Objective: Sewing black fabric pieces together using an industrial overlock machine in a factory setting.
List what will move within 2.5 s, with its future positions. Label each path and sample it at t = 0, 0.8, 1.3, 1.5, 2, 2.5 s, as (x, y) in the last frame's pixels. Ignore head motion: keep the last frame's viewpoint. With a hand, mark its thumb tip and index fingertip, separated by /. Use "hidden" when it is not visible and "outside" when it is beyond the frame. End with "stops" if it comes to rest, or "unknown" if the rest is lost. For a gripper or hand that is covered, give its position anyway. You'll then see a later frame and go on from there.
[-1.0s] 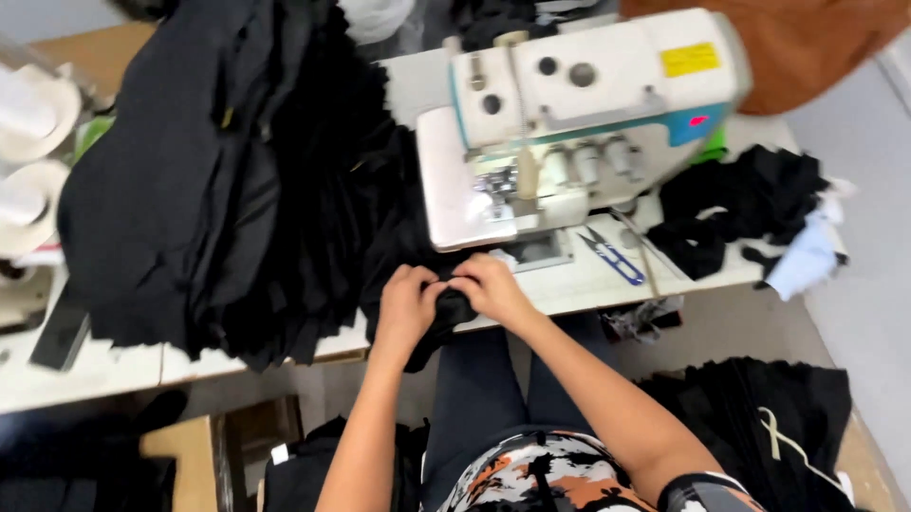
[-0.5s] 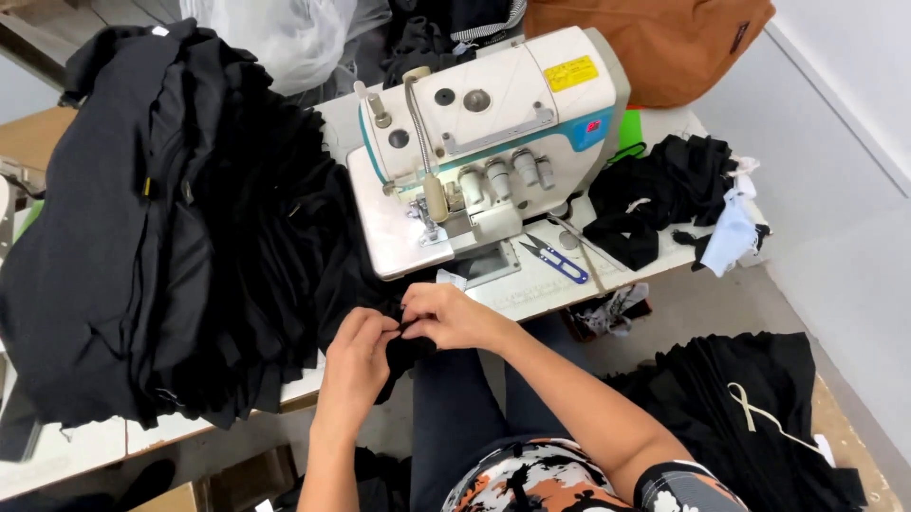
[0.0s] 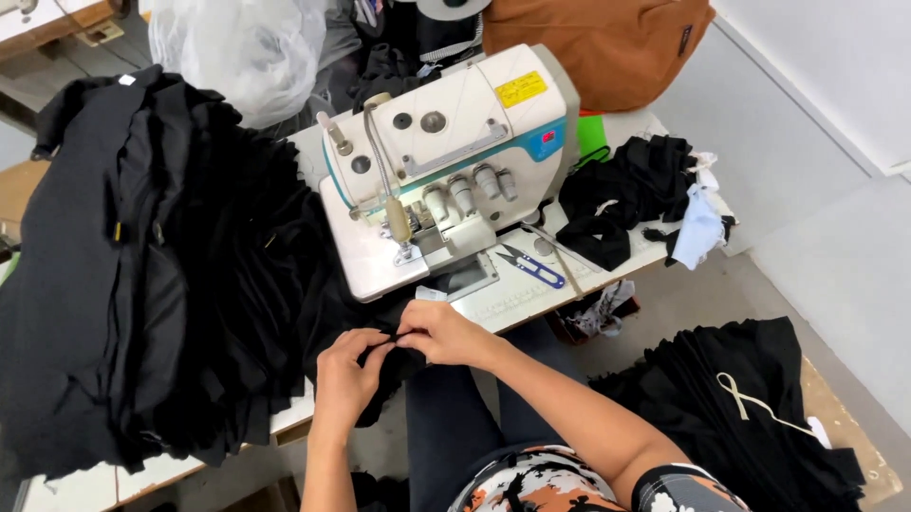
bunch of white garment labels: (703, 172) (700, 168) (721, 175) (726, 197) (703, 209) (690, 225)
left hand: (387, 345)/(389, 339) (387, 329)/(384, 329) stops
right hand: (399, 341)/(402, 341) (705, 179)/(709, 166) (742, 171)/(730, 169) (750, 192)/(742, 189) (706, 227)/(700, 207) (693, 246)/(687, 232)

